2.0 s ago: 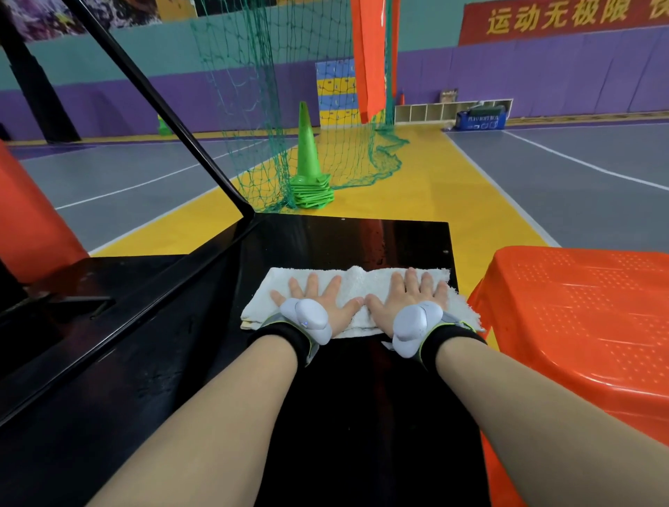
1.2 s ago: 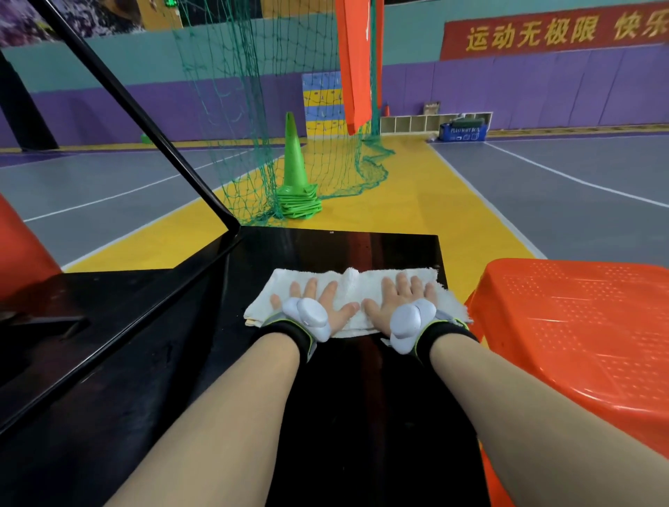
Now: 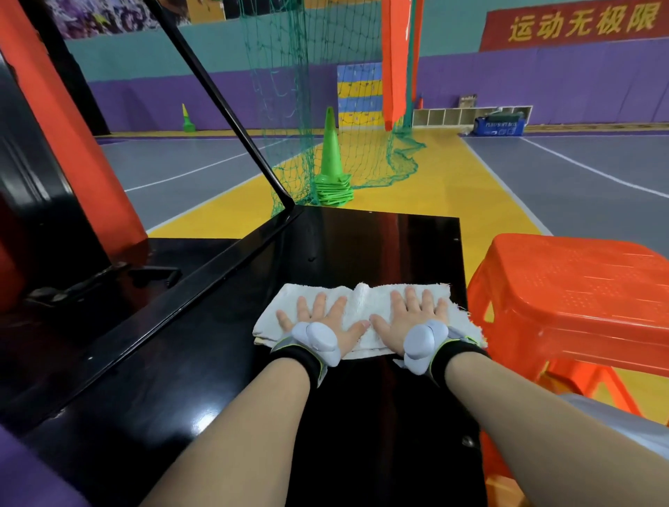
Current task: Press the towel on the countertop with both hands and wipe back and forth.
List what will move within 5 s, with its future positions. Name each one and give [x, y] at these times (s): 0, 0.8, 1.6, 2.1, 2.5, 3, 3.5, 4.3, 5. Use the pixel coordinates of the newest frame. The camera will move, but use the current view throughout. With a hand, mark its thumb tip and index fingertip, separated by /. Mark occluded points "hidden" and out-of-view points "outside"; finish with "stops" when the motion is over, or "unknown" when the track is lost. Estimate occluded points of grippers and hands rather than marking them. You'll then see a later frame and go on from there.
white towel: [366, 319] [342, 265] [330, 302] [308, 346] [307, 331] [311, 326] [309, 330] [311, 322] [311, 323]
left hand: [363, 318]/[339, 292] [345, 264]/[322, 250] [329, 315]/[302, 293] [304, 363]/[268, 333] [303, 331]/[268, 309] [303, 316]/[272, 298] [297, 325]/[269, 304] [299, 317]/[272, 295] [300, 316]/[273, 295]
right hand: [373, 312]/[395, 286] [349, 267]/[366, 247] [336, 311]/[347, 286] [317, 349]/[332, 319] [314, 321]/[331, 294] [313, 310]/[326, 283] [317, 325]/[334, 298] [315, 314]/[330, 289] [319, 322]/[333, 296]

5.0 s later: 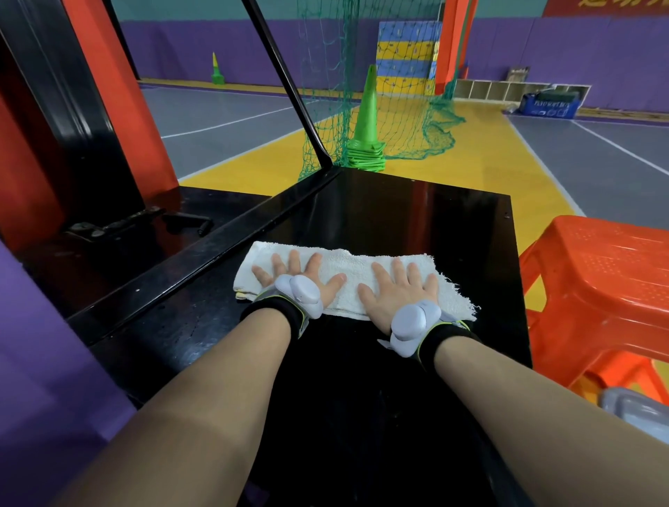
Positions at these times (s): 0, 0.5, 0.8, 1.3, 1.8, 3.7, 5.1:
white towel: [351, 284] [350, 280] [350, 276] [347, 256] [359, 223] [406, 197] [407, 209]
left hand: [341, 276]/[313, 252] [342, 275]/[314, 251] [342, 269]/[314, 247] [342, 251]/[317, 232] [358, 218]/[338, 204] [405, 195]/[383, 184] [404, 208]/[379, 194]
right hand: [363, 284]/[377, 260] [363, 276]/[374, 255] [362, 269]/[372, 250] [359, 249]/[366, 232] [372, 219]/[376, 207] [415, 197]/[422, 187] [421, 214]/[419, 203]

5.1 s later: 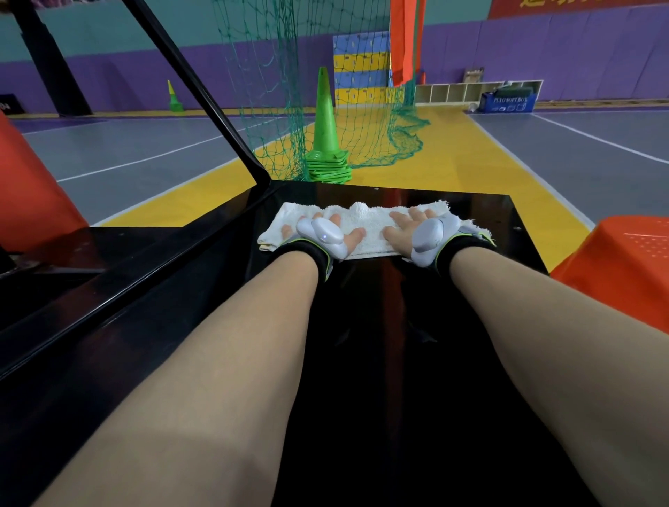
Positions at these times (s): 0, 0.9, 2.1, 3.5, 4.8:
white towel: [371, 230] [377, 276] [389, 459] outside [427, 306]
left hand: [366, 230]/[331, 213] [361, 280]/[326, 252] [353, 487]/[304, 385] outside/[298, 496] [434, 307]/[393, 267]
right hand: [392, 236]/[388, 219] [399, 292]/[396, 256] [430, 483]/[431, 386] outside/[495, 502] [460, 298]/[464, 263]

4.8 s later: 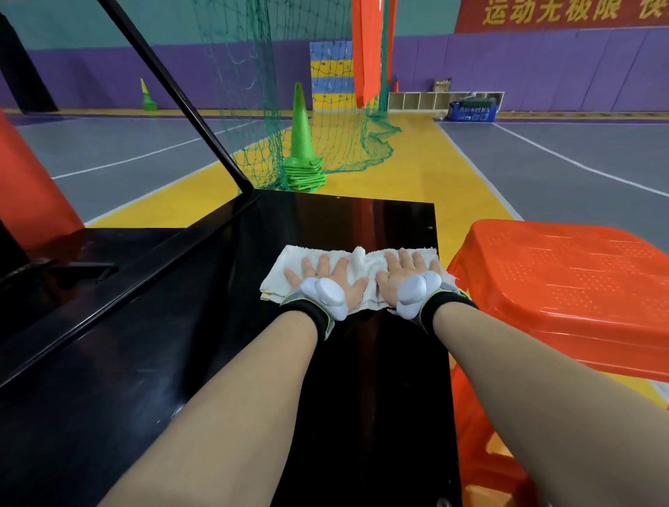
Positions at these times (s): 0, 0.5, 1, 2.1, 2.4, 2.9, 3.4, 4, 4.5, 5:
white towel: [364, 279] [376, 241] [380, 223] [369, 236] [361, 267] [355, 320] [345, 375] [323, 434] [277, 410] [240, 335]
left hand: [364, 277]/[343, 254] [378, 237]/[360, 222] [385, 220]/[370, 208] [370, 238]/[354, 219] [357, 270]/[341, 246] [345, 326]/[323, 290] [333, 384]/[309, 334] [313, 458]/[276, 385] [237, 409]/[199, 367] [210, 326]/[182, 304]
right hand: [384, 273]/[390, 251] [391, 238]/[398, 222] [398, 220]/[406, 207] [385, 240]/[388, 219] [381, 266]/[384, 248] [378, 316]/[380, 287] [378, 368]/[381, 327] [370, 431]/[373, 371] [301, 397]/[309, 347] [260, 323]/[268, 293]

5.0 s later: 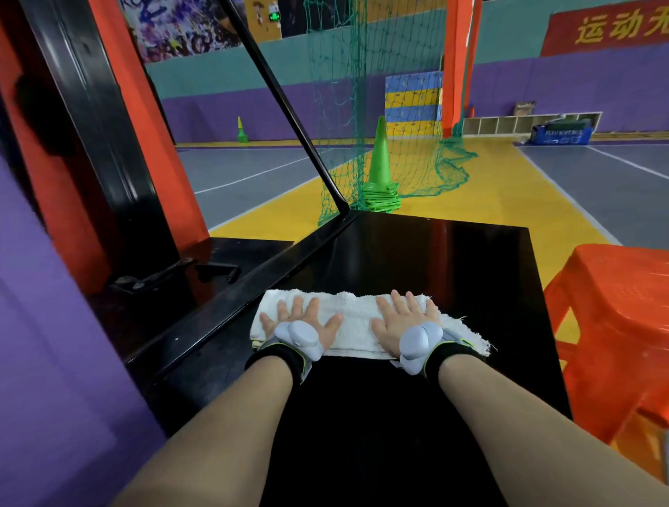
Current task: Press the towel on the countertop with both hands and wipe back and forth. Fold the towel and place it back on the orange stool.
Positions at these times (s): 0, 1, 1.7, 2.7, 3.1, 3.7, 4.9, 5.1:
white towel: [359, 325] [387, 376] [383, 390] [420, 399] [418, 401] [418, 390] [456, 390] [459, 392]
left hand: [338, 314]/[313, 296] [359, 387]/[318, 355] [321, 364]/[302, 341] [260, 319]/[267, 329] [298, 341]/[293, 339] [370, 353]/[362, 363] [405, 354]/[406, 341] [401, 351]/[407, 348]
right hand: [378, 317]/[381, 294] [418, 395]/[420, 355] [411, 389]/[409, 365] [316, 380]/[315, 382] [408, 371]/[409, 373] [440, 363]/[439, 375] [492, 340]/[494, 349] [485, 358]/[498, 347]

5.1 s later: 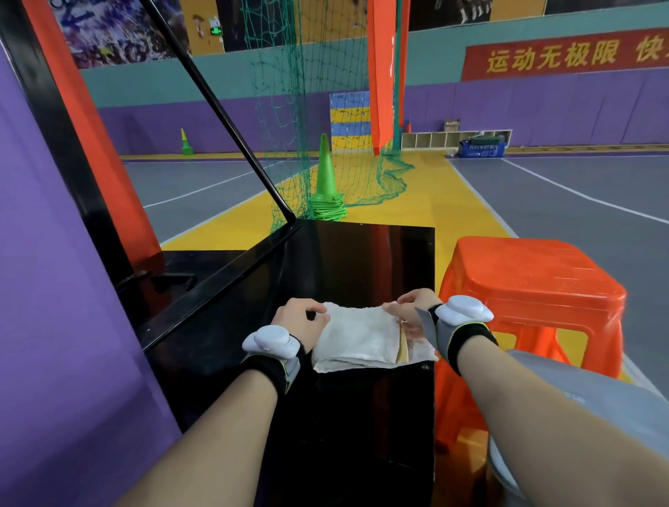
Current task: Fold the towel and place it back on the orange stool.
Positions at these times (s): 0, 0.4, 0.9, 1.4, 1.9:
white towel: [367, 337] [375, 336] [371, 337] [388, 320] [471, 270]
left hand: [327, 313]/[330, 311] [322, 315]/[325, 315] [328, 339]/[311, 337] [348, 301]/[345, 302] [436, 247]/[442, 249]
right hand: [384, 313]/[394, 306] [405, 327]/[411, 305] [398, 336]/[415, 334] [426, 305]/[431, 308] [512, 259]/[531, 265]

